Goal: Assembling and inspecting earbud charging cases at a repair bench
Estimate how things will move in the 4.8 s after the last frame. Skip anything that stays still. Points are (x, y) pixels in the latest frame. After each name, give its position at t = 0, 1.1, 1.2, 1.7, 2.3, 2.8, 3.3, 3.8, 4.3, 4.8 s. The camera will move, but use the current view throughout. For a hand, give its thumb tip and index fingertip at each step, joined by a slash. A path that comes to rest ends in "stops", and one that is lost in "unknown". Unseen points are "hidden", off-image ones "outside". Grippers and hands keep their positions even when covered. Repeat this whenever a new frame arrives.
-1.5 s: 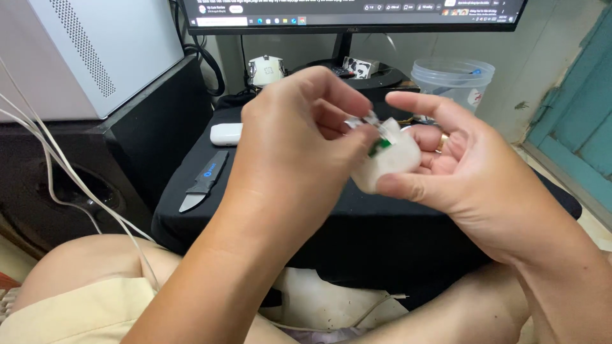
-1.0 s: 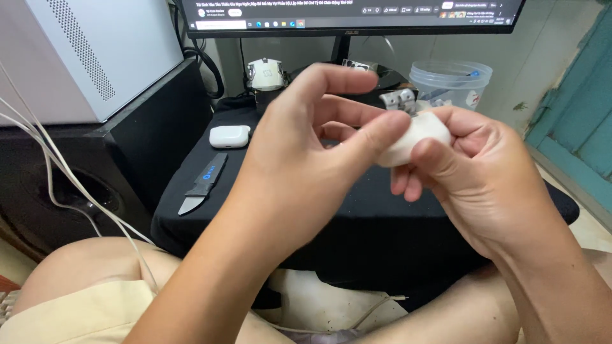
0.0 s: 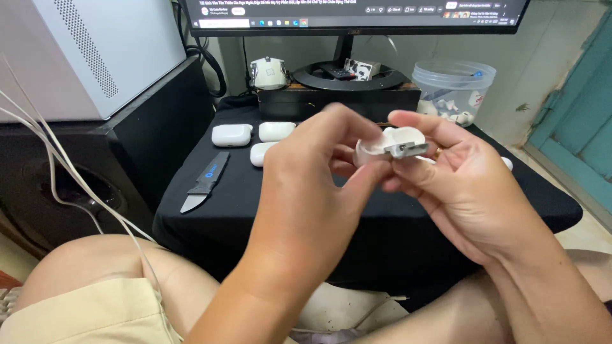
white earbud case body with metal hinge: (392, 145) (422, 152) (423, 155) (414, 161) (448, 160) (451, 160) (453, 154) (424, 158) (411, 158) (411, 152)
white molded inner lid liner: hidden hidden hidden hidden (391, 102) (439, 140) (447, 134) (414, 135) (412, 137) (411, 132)
left hand: (384, 163)/(377, 149) (356, 122)/(370, 108) (361, 127)/(371, 118) (329, 134)/(335, 124) (370, 114)/(372, 82) (416, 158)/(418, 121) (441, 154)/(425, 120) (419, 155)/(414, 104) (329, 127)/(352, 110) (355, 152)/(363, 142)
right hand: (398, 159)/(391, 119) (427, 131)/(401, 128) (433, 133)/(386, 129) (429, 133)/(389, 113) (473, 94)/(434, 97) (507, 100)/(430, 101) (514, 91)/(424, 103) (460, 97)/(388, 111) (391, 152)/(401, 141) (405, 140)/(416, 143)

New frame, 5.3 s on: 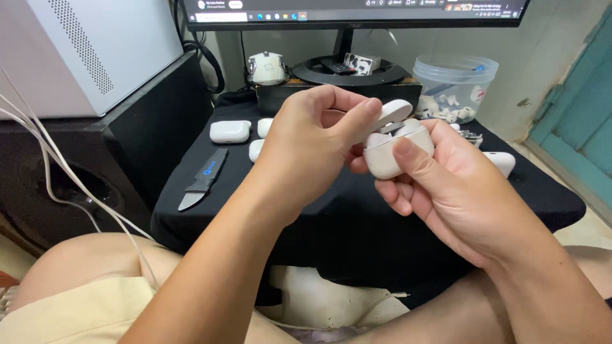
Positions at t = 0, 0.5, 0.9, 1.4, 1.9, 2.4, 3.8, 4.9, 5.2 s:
white earbud case body with metal hinge: (398, 154) (409, 135) (414, 141) (413, 132) (400, 153) (402, 180) (400, 187) (406, 154) (408, 181)
white molded inner lid liner: (395, 133) hidden hidden hidden hidden (405, 142) hidden (412, 117) (411, 141)
white outer case lid shell: (388, 113) (402, 116) (409, 118) (405, 114) (403, 122) (405, 135) (420, 140) (416, 107) (404, 134)
left hand: (377, 102)/(376, 117) (428, 142)/(414, 117) (433, 163)/(415, 121) (427, 148)/(410, 123) (384, 124)/(380, 132) (392, 128)/(381, 154) (425, 148)/(422, 155) (381, 105)/(397, 120) (419, 139)/(406, 150)
right hand: (400, 137)/(387, 135) (418, 123)/(392, 106) (440, 143)/(393, 112) (452, 134)/(393, 117) (406, 148)/(399, 113) (424, 125)/(387, 144) (397, 141)/(371, 170) (442, 122)/(408, 142) (421, 133)/(387, 149)

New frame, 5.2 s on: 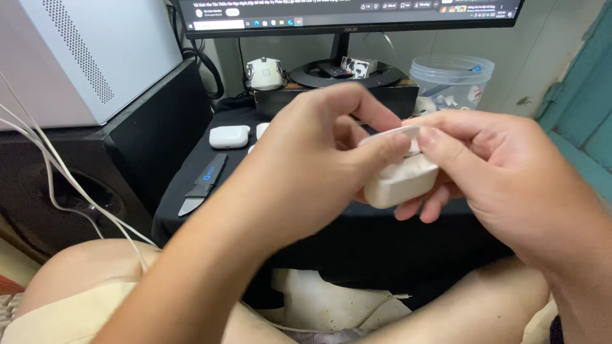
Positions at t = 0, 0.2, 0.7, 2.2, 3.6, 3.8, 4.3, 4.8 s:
white earbud case body with metal hinge: (402, 182) (410, 157) (406, 162) (383, 160) (408, 149) (398, 152) (394, 158) (386, 149)
white molded inner lid liner: (404, 141) (400, 114) (378, 133) (360, 139) (380, 126) (375, 127) (371, 125) (365, 122)
white outer case lid shell: (394, 136) (393, 108) (381, 124) (356, 134) (377, 121) (371, 122) (366, 121) (361, 117)
left hand: (410, 140)/(399, 151) (400, 113)/(393, 120) (405, 111)/(392, 112) (347, 146)/(360, 123) (361, 122)/(393, 145) (360, 128)/(371, 132) (366, 128)/(378, 137) (349, 117)/(373, 118)
right hand: (414, 134)/(381, 150) (433, 116)/(392, 123) (420, 113)/(379, 102) (375, 152)/(352, 156) (438, 105)/(392, 148) (414, 124)/(388, 145) (380, 151)/(384, 149) (395, 137)/(359, 135)

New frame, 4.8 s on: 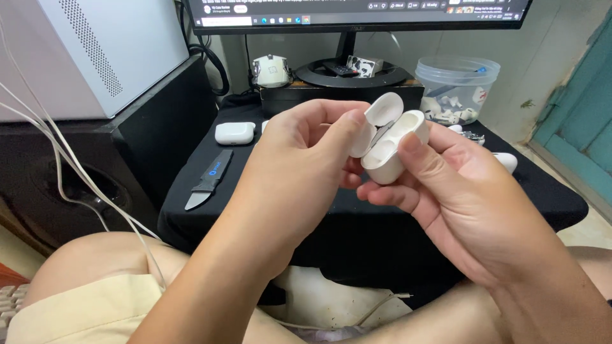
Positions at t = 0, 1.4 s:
white outer case lid shell: (371, 117) (398, 129)
left hand: (360, 116)/(383, 118) (383, 122)/(376, 123)
right hand: (405, 137)/(367, 134) (412, 143)/(383, 140)

